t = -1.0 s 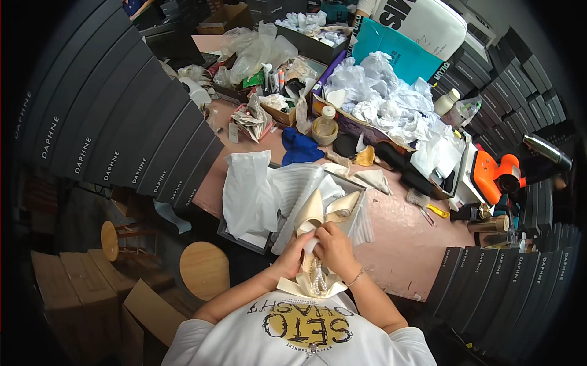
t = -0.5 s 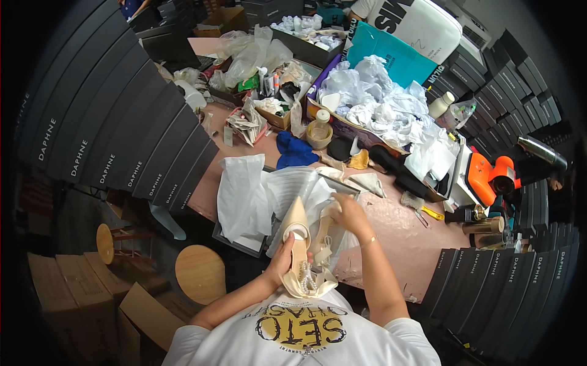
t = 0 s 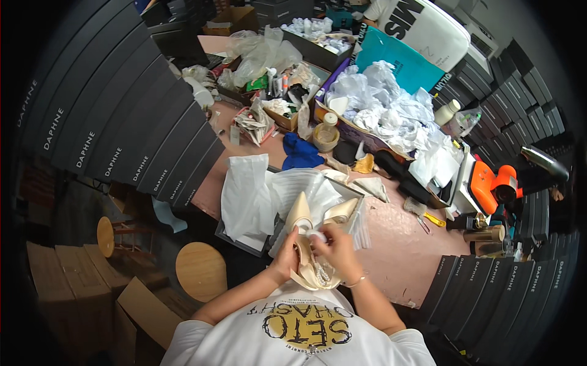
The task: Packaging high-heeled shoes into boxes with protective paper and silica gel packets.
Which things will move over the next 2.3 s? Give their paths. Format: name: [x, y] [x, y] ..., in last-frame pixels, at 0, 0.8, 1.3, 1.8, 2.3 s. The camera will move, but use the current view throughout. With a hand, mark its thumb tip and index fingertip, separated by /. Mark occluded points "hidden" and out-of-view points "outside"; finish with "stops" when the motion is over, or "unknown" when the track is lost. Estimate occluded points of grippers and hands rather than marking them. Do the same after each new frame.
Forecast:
cream satin high-heeled shoe: [304, 242] [370, 251] [359, 246] [362, 235] [350, 239]
cream satin high-heeled shoe: [338, 218] [335, 230] [333, 230] [332, 226] [318, 230]
left hand: [296, 227]/[312, 231] [326, 239]/[332, 232] [318, 234]/[326, 234] [328, 249]/[330, 248] [310, 252]/[315, 249]
right hand: [314, 238]/[319, 234] [377, 237]/[389, 227] [354, 255]/[358, 240] [352, 262]/[346, 253] [341, 265]/[331, 258]

